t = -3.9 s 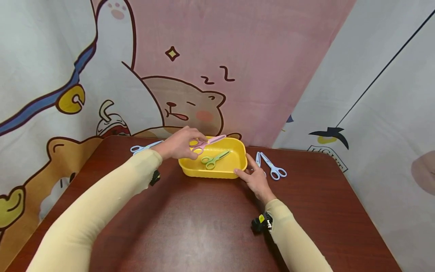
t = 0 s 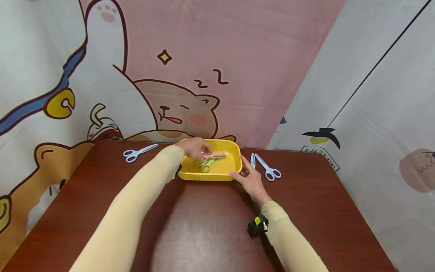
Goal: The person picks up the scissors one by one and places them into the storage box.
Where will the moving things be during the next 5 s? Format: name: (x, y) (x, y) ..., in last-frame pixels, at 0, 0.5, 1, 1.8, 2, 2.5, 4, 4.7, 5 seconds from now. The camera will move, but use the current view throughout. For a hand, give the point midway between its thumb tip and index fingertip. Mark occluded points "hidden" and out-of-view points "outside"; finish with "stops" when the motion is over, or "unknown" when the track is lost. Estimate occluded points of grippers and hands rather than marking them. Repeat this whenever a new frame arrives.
left hand: (211, 159) (210, 159) (208, 155) (200, 152) (198, 153) (194, 155) (178, 150) (169, 150) (165, 150)

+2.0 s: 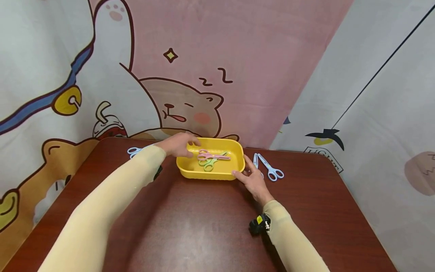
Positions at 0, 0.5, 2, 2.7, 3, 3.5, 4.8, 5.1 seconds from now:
left hand: (201, 151) (197, 153) (182, 148) (172, 148) (169, 148) (163, 148) (151, 153) (149, 155)

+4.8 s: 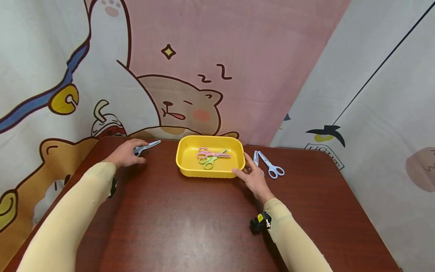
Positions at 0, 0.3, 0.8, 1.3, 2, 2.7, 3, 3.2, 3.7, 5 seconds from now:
light blue scissors: (144, 148) (144, 148) (144, 148) (146, 146) (147, 148) (146, 151) (148, 153) (150, 154) (151, 155) (152, 156)
left hand: (150, 152) (148, 153) (145, 155) (144, 154) (146, 155) (147, 159) (148, 160) stops

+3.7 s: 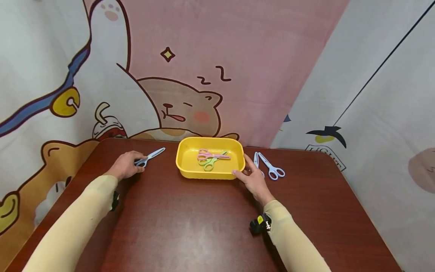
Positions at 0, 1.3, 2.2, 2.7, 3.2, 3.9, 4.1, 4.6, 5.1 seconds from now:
light blue scissors: (148, 157) (149, 158) (151, 155) (154, 153) (155, 150) (160, 147) (161, 147) (164, 146) (167, 144)
left hand: (149, 164) (150, 164) (153, 161) (155, 159) (157, 156) (162, 153) (163, 152) (165, 151) (169, 149)

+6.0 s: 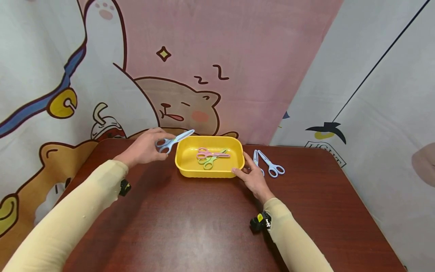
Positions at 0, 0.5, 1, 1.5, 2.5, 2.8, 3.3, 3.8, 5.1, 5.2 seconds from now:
light blue scissors: (174, 141) (180, 139) (186, 138) (195, 139) (210, 140) (214, 142) (219, 145) (219, 148) (215, 156) (215, 157)
left hand: (176, 146) (181, 146) (188, 145) (194, 145) (211, 147) (214, 148) (218, 149) (217, 150) (215, 157) (214, 158)

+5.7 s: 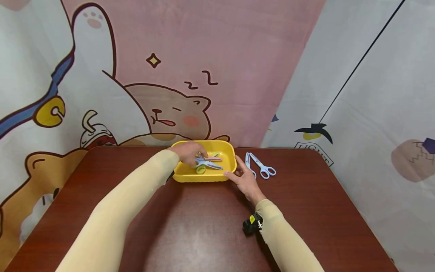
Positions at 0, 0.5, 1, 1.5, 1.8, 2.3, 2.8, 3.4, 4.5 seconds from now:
left hand: (206, 162) (206, 159) (204, 157) (202, 155) (197, 156) (188, 161) (183, 164) (180, 163) (179, 164)

